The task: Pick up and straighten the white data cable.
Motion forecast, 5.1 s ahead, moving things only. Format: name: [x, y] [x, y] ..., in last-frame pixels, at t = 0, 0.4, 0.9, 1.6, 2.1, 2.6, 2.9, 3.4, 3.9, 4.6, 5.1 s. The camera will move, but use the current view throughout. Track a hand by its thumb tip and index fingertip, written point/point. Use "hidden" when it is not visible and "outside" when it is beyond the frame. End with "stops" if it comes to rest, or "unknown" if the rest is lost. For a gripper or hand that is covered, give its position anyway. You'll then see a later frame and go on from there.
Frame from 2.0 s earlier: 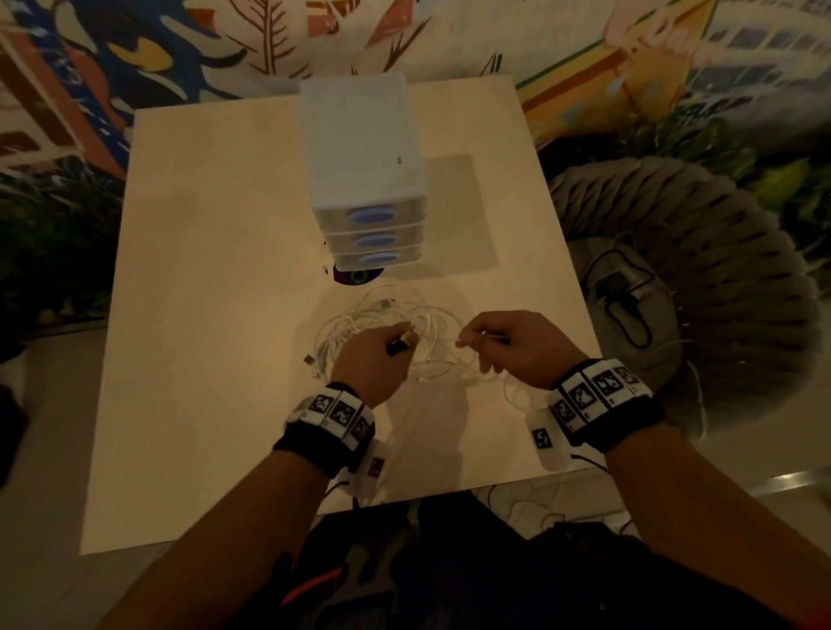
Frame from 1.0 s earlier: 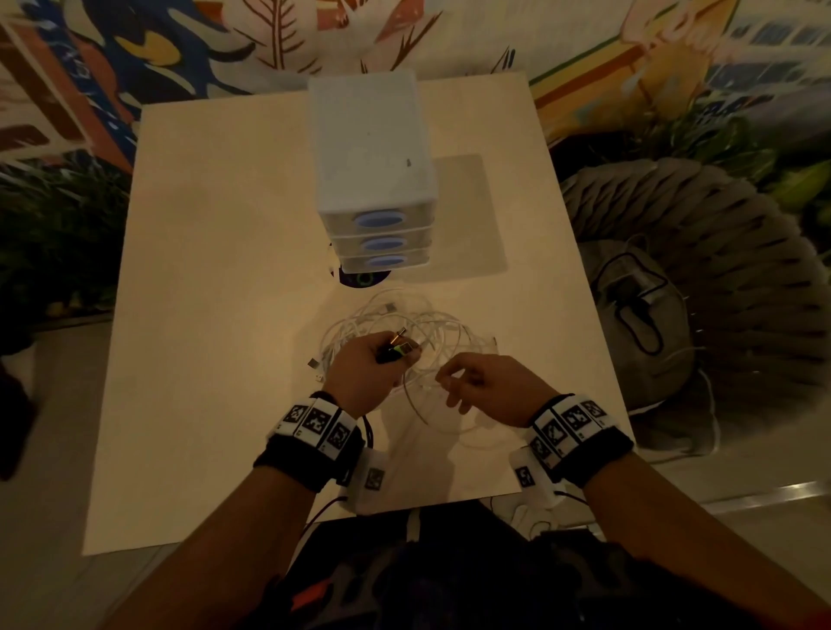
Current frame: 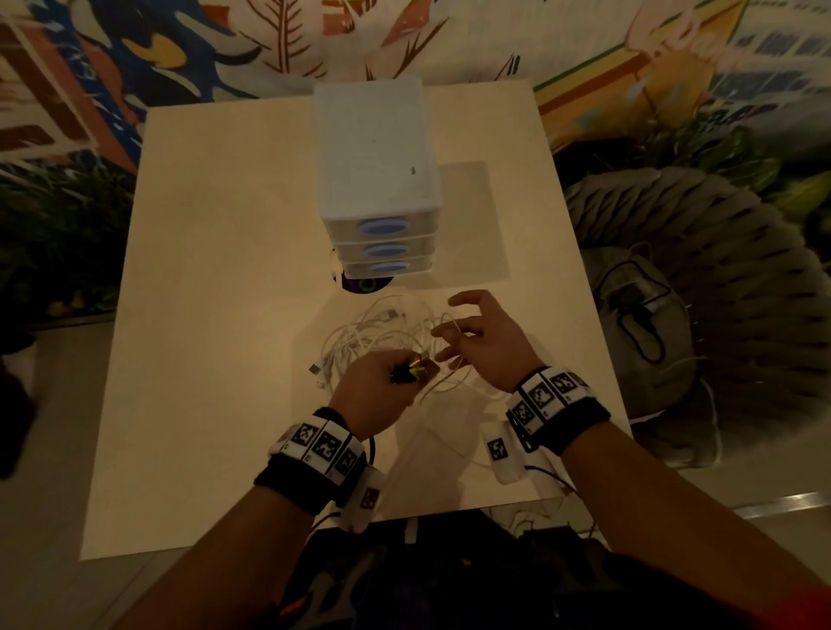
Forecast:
bunch of black cables with metal plugs: [406, 372] [405, 339] [380, 347] [391, 348] [406, 342] [352, 333] [340, 330] [322, 327] [352, 331] [270, 308] [404, 340]
white data cable: [435, 351] [437, 338] [468, 302] [461, 289] [451, 285] [408, 372] [390, 362] [374, 342] [374, 252] [410, 289] [398, 369]
left hand: [431, 366]/[430, 375] [422, 331]/[420, 335] [394, 339]/[392, 350] [413, 351]/[403, 351] [429, 343]/[429, 332] [375, 323]/[382, 323] [365, 314]/[375, 316] [350, 301]/[360, 304] [397, 324]/[390, 292] [317, 284]/[324, 314] [467, 326]/[434, 334]
right hand: [446, 329]/[451, 309] [452, 334]/[462, 326] [508, 282]/[498, 281] [519, 258]/[502, 256] [504, 256]/[488, 256] [459, 382]/[450, 387] [432, 352]/[426, 329] [414, 324]/[425, 335] [404, 264]/[406, 292] [503, 276]/[511, 301] [428, 340]/[436, 348]

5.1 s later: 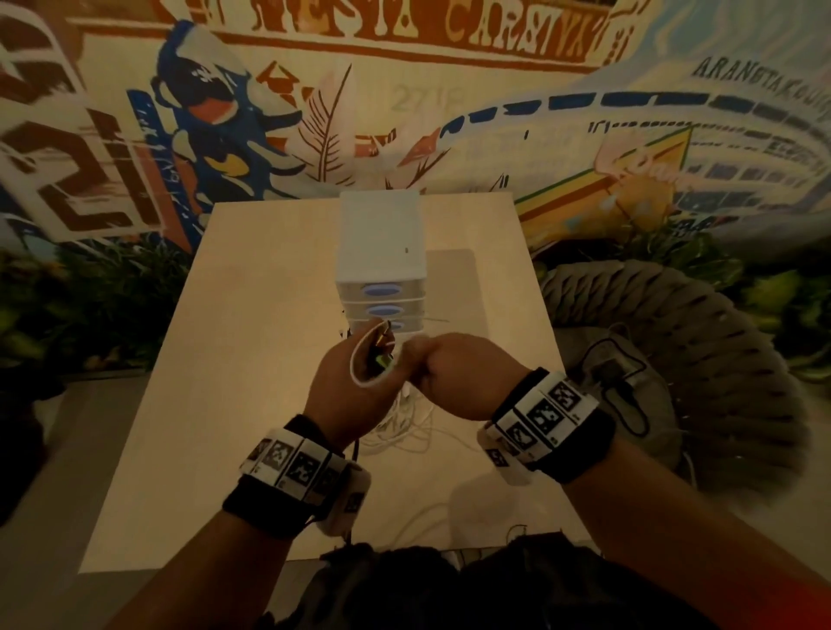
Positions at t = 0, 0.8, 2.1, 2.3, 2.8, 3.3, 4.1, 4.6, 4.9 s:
bunch of black cables with metal plugs: [380, 353] [228, 339] [340, 363] [348, 366] [354, 398] [320, 361] [226, 325] [265, 317] [329, 330]
white data cable: [377, 379] [392, 366] [386, 409] [386, 412] [392, 392] [385, 391] [341, 509] [366, 487] [401, 495]
left hand: [423, 342]/[405, 355] [246, 319]/[268, 341] [370, 358]/[384, 346] [373, 364]/[384, 368] [391, 405]/[381, 397] [343, 346]/[378, 354] [252, 305]/[275, 341] [294, 297]/[308, 335] [366, 329]/[373, 325]
right hand: [401, 361]/[410, 372] [543, 398]/[556, 429] [385, 355]/[369, 346] [388, 352]/[390, 341] [410, 346]/[413, 370] [399, 366]/[402, 392] [521, 442]/[505, 444] [537, 545]/[535, 529] [353, 433]/[349, 374]

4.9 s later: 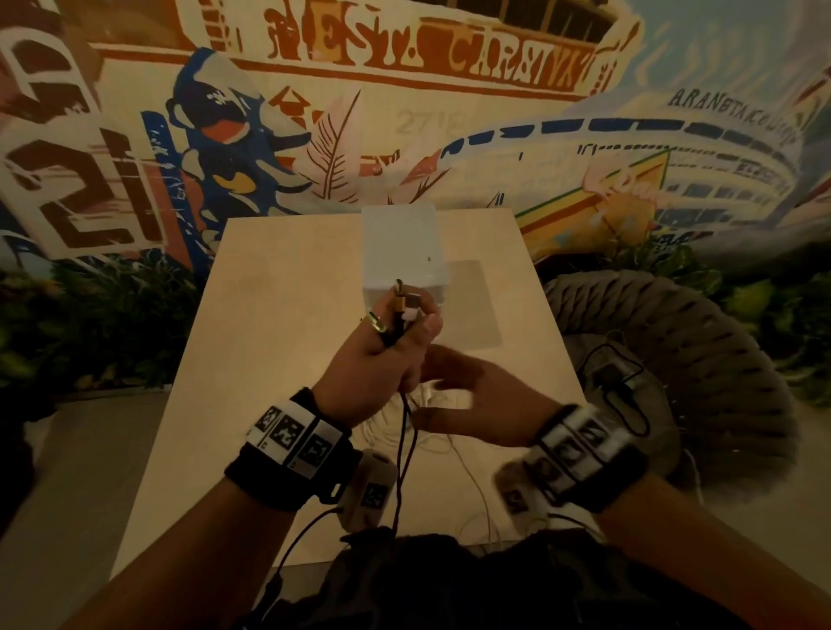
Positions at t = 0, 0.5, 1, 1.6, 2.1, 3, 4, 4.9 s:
bunch of black cables with metal plugs: [393, 322] [257, 294] [311, 300] [487, 423] [439, 333] [353, 352] [343, 425] [306, 465]
white data cable: [467, 468] [384, 401] [436, 418] [530, 439] [504, 443] [391, 374] [401, 454] hidden
left hand: [429, 319]/[431, 318] [301, 275]/[325, 287] [350, 284]/[391, 287] [475, 351]/[487, 371] [473, 316]/[474, 330] [359, 308]/[387, 300] [314, 317]/[302, 363] [291, 378]/[281, 418]
right hand: [414, 416]/[404, 365] [433, 456]/[469, 474] [529, 530]/[542, 548] [436, 327]/[408, 305] [451, 336]/[438, 268] [432, 392]/[440, 426] [485, 529]/[492, 515] [348, 395]/[349, 390]

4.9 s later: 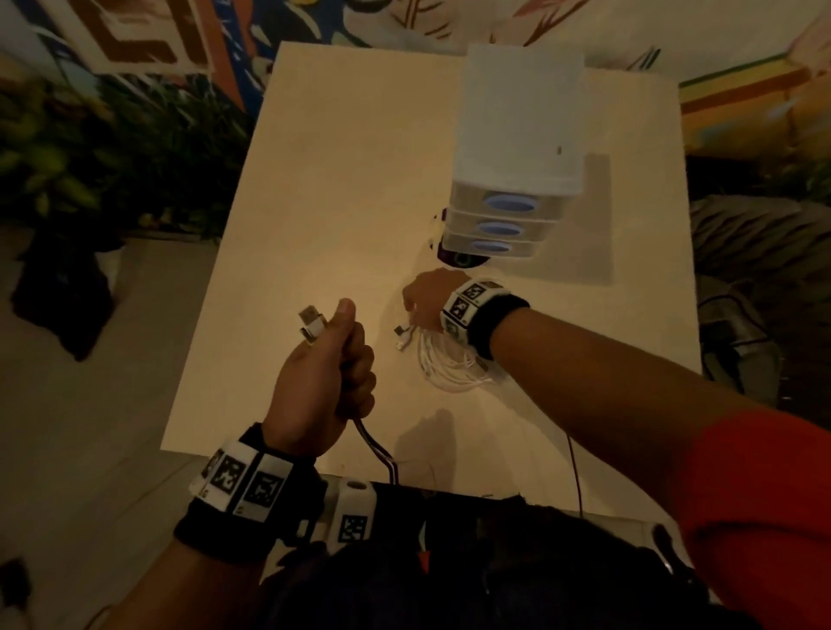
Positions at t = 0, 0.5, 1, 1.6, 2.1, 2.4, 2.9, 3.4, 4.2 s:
bunch of black cables with metal plugs: [357, 422] [358, 396] [401, 375] [394, 369] [378, 372] [386, 378] [392, 383] [358, 361] [349, 358]
tangle of white cables: [451, 357] [448, 347] [473, 350] [456, 349] [463, 331] [466, 342] [469, 350] [484, 330] [496, 343]
white data cable: hidden hidden [425, 426] [431, 439] [427, 444] [429, 448] [438, 455] [425, 441] [426, 441]
white data cable: hidden [403, 297] [435, 291] [433, 294] [424, 282] [440, 283] [449, 281] [429, 270] [414, 282]
left hand: [347, 306]/[330, 356] [344, 296]/[373, 316] [416, 282]/[430, 288] [404, 278]/[417, 290] [386, 268]/[401, 283] [406, 268]/[421, 282] [417, 264]/[430, 276] [343, 231]/[369, 253] [321, 224]/[349, 242]
right hand: [409, 313]/[410, 305] [413, 295]/[416, 291] [443, 292]/[445, 284] [466, 321]/[454, 309] [457, 309]/[481, 287] [451, 308]/[465, 324] [444, 308]/[464, 333] [525, 287]/[511, 297] [512, 316]/[528, 312]

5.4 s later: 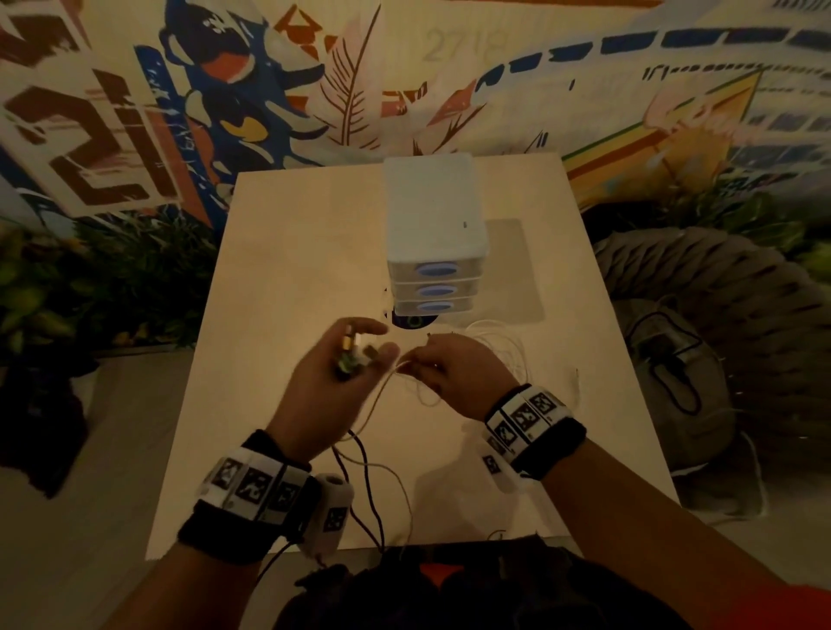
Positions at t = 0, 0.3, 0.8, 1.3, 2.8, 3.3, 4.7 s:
bunch of black cables with metal plugs: [353, 435] [356, 452] [351, 448] [334, 414] [363, 403] [363, 435] [342, 406]
tangle of white cables: [480, 353] [486, 351] [486, 351] [446, 370] [436, 387] [442, 388] [450, 369]
white data cable: [393, 474] [393, 491] [387, 489] [382, 467] [402, 454] [404, 447] [395, 444]
white data cable: [387, 379] [399, 361] [397, 357] [366, 335] [374, 333] [405, 297] [373, 318]
left hand: [390, 348]/[384, 334] [388, 357]/[384, 361] [382, 357]/[377, 366] [320, 325]/[328, 341] [348, 304]/[368, 320] [378, 354]/[391, 344] [338, 316]/[337, 347]
right hand: [401, 362]/[401, 367] [400, 365]/[405, 370] [409, 363]/[407, 373] [442, 358]/[442, 362] [439, 375]/[442, 377] [427, 353]/[427, 354] [453, 352]/[461, 352]

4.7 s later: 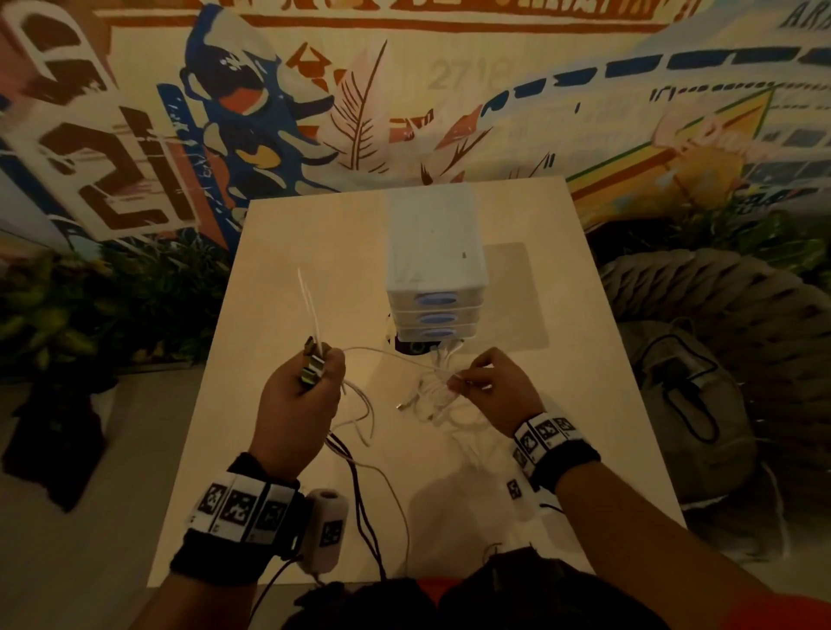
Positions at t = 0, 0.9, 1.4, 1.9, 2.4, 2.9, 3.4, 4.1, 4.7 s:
bunch of black cables with metal plugs: [335, 444] [380, 481] [395, 483] [375, 478] [345, 475] [301, 484] [345, 515] [378, 492] [371, 516]
tangle of white cables: [452, 396] [457, 417] [461, 431] [468, 434] stops
white data cable: [387, 483] [406, 469] [399, 472] [393, 476] [386, 479] [352, 542] [374, 578] [412, 546] [414, 558]
white data cable: [370, 351] [424, 332] [435, 358] [456, 334] [518, 385] [380, 411] [379, 356] [501, 393] [574, 442]
left hand: [333, 353]/[331, 384] [414, 391]/[413, 406] [433, 406]/[427, 429] [399, 393]/[407, 416] [374, 388]/[388, 407] [322, 375]/[355, 396] [407, 416]/[415, 439] [452, 410]/[453, 418] [475, 440]/[466, 487]
right hand: [453, 382]/[462, 381] [447, 367]/[450, 375] [449, 382]/[443, 381] [517, 337]/[503, 343] [584, 404]/[573, 406] [599, 627]/[589, 629] [400, 456]/[415, 444] [570, 408]/[563, 401] [644, 423]/[638, 415]

